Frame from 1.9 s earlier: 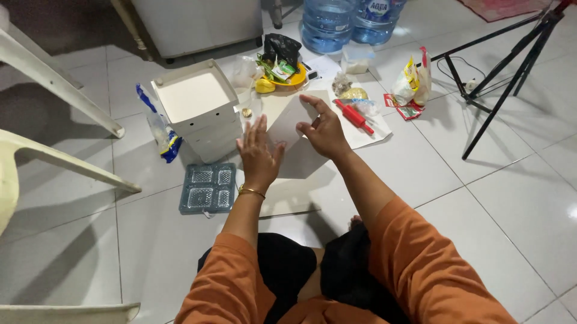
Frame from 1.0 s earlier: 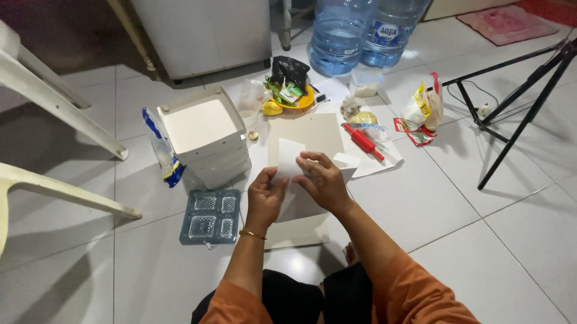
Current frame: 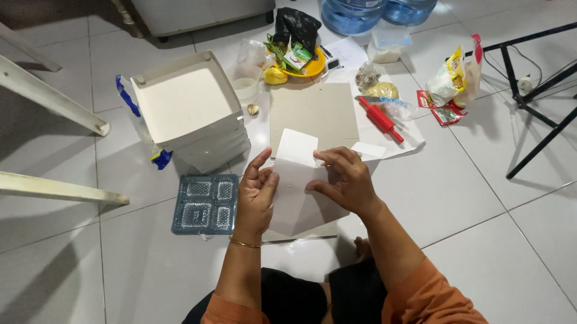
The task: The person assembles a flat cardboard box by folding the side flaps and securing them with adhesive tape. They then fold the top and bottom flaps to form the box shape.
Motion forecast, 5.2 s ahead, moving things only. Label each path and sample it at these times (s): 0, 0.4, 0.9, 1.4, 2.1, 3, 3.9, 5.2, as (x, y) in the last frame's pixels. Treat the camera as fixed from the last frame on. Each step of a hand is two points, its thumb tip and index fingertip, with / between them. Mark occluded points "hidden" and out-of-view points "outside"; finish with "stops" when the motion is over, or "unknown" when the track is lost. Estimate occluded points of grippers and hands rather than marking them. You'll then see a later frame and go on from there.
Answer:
white foldable cardboard box: (302, 193) (304, 194) (300, 197) (300, 187) (300, 181) (304, 180) (302, 184) (284, 157)
left hand: (273, 174)/(268, 150) (276, 181)/(272, 152) (274, 178)/(271, 151) (286, 178)/(274, 155) (293, 178)/(289, 166) (294, 180)/(293, 180) (283, 191)/(280, 187) (296, 197)/(302, 198)
right hand: (307, 184)/(313, 154) (310, 181)/(312, 150) (302, 182)/(302, 156) (299, 179)/(299, 160) (297, 178)/(297, 174) (298, 181)/(301, 182) (309, 178)/(309, 176) (299, 190)/(286, 187)

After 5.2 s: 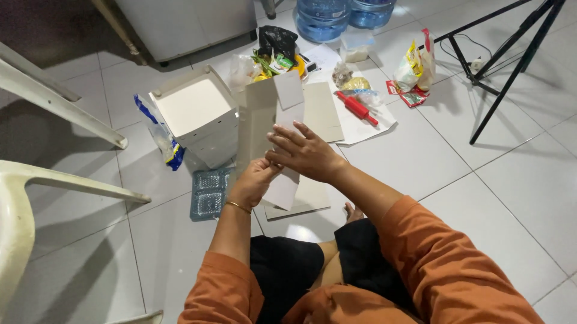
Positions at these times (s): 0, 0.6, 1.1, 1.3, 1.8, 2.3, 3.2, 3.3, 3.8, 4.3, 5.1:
white foldable cardboard box: (266, 131) (277, 139) (285, 136) (278, 139) (284, 137) (288, 146) (285, 153) (285, 153) (281, 151) (274, 152) (272, 150)
left hand: (280, 165)/(285, 166) (286, 147)/(286, 157) (301, 155)/(300, 164) (305, 154)/(307, 164) (311, 165)/(316, 164) (299, 180)/(302, 174) (294, 182)/(295, 175) (295, 182)/(295, 176) (292, 177)/(295, 175) stops
right hand: (281, 157)/(269, 153) (308, 171)/(307, 166) (320, 166)/(319, 170) (313, 172)/(320, 170) (308, 167)/(317, 162) (318, 168)/(313, 171) (303, 177)/(307, 181) (302, 177)/(307, 181) (301, 178)/(306, 181) (298, 176)/(304, 178) (295, 175)/(301, 178)

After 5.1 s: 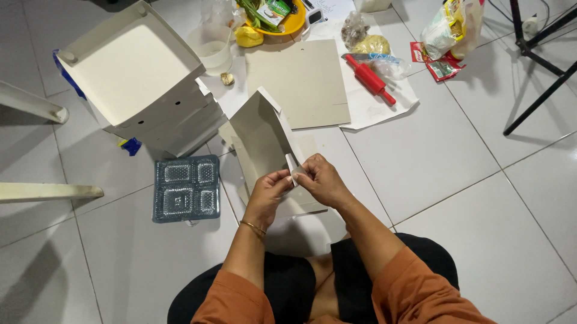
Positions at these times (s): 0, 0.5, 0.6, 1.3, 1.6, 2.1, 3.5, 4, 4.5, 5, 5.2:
white foldable cardboard box: (266, 144) (266, 144) (263, 143) (261, 141) (257, 142) (252, 140) (261, 139) (267, 152) (279, 135) (278, 153) (278, 165)
left hand: (291, 179)/(291, 174) (293, 177)/(290, 174) (292, 177)/(289, 173) (292, 177)/(290, 172) (291, 180)/(288, 173) (293, 182)/(289, 176) (292, 181)/(286, 170) (292, 172)/(290, 173) (307, 189)/(306, 194) (248, 167)/(259, 149) (257, 164)/(258, 166)
right hand: (296, 178)/(303, 181) (300, 175)/(306, 177) (299, 174)/(306, 177) (299, 172)/(306, 178) (300, 174)/(305, 177) (300, 181)/(304, 183) (294, 178)/(301, 177) (291, 186)/(301, 181) (286, 180)/(318, 139) (292, 172)/(299, 157) (294, 175)/(292, 163)

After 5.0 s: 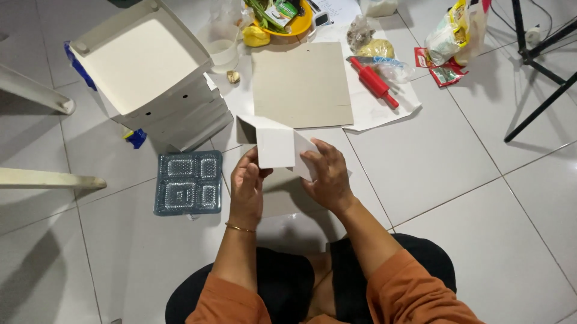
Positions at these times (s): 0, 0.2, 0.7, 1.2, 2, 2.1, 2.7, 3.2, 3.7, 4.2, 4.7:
white foldable cardboard box: (284, 150) (283, 163) (285, 175) (278, 171) (271, 167) (271, 168) (270, 169) (269, 171) (266, 168) (265, 169) (268, 164)
left hand: (254, 163)/(265, 146) (262, 161)/(263, 162) (259, 167)/(259, 163) (290, 175)/(292, 182) (295, 180)/(292, 178) (292, 180)/(287, 178) (291, 177)/(286, 176) (286, 179)/(289, 178) (282, 176)/(288, 174) (284, 176)/(288, 175) (272, 167)/(265, 171)
right hand: (296, 170)/(304, 155) (298, 173)/(298, 160) (309, 162)/(305, 156) (299, 166)/(297, 163) (298, 167)/(301, 165) (298, 168)/(302, 167) (294, 173)/(301, 172) (298, 171)/(299, 171) (292, 173)/(292, 172) (291, 175)/(292, 175) (284, 178)/(280, 169)

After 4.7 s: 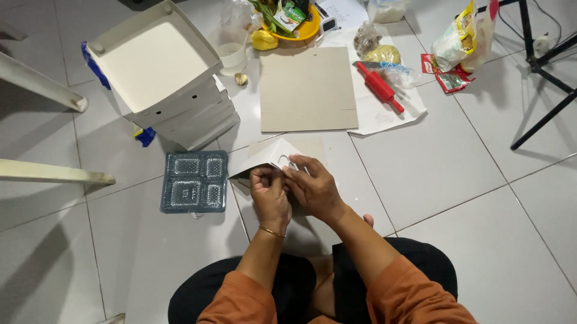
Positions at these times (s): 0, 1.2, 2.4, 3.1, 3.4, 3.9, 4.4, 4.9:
white foldable cardboard box: (272, 165) (289, 150) (268, 157) (266, 159) (266, 160) (272, 163) (283, 167) (282, 169)
left hand: (276, 168)/(270, 171) (321, 191)/(316, 188) (282, 173)/(288, 185) (259, 156)/(265, 174) (252, 158)/(261, 169) (261, 157)/(266, 164) (266, 164)/(272, 172) (268, 165)/(271, 172)
right hand: (287, 178)/(284, 170) (304, 176)/(319, 138) (287, 184)/(302, 168) (308, 173)/(307, 172) (317, 166)/(318, 176) (332, 168)/(340, 176) (342, 169)/(349, 181) (341, 162)/(326, 172)

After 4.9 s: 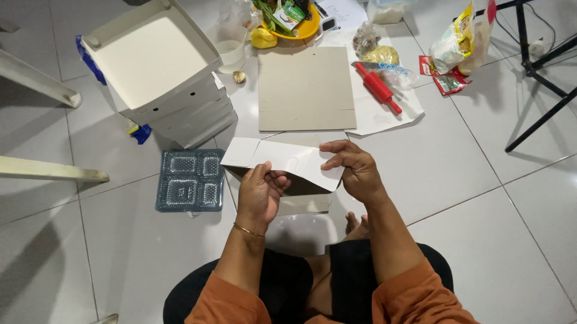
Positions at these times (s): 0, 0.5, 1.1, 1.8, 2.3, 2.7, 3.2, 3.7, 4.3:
white foldable cardboard box: (281, 167) (278, 168) (253, 155) (265, 146) (259, 176) stops
left hand: (267, 162)/(270, 170) (276, 166)/(280, 168) (287, 171)/(286, 165) (286, 169)/(283, 167) (290, 179)/(286, 172) (291, 182)/(291, 181) (299, 185)/(300, 182) stops
right hand: (340, 160)/(325, 171) (327, 160)/(319, 164) (288, 185)/(294, 165) (306, 170)/(307, 173) (304, 171)/(305, 176) (304, 176)/(308, 181) (309, 177)/(311, 181) (304, 178)/(307, 181) (304, 180)/(305, 180)

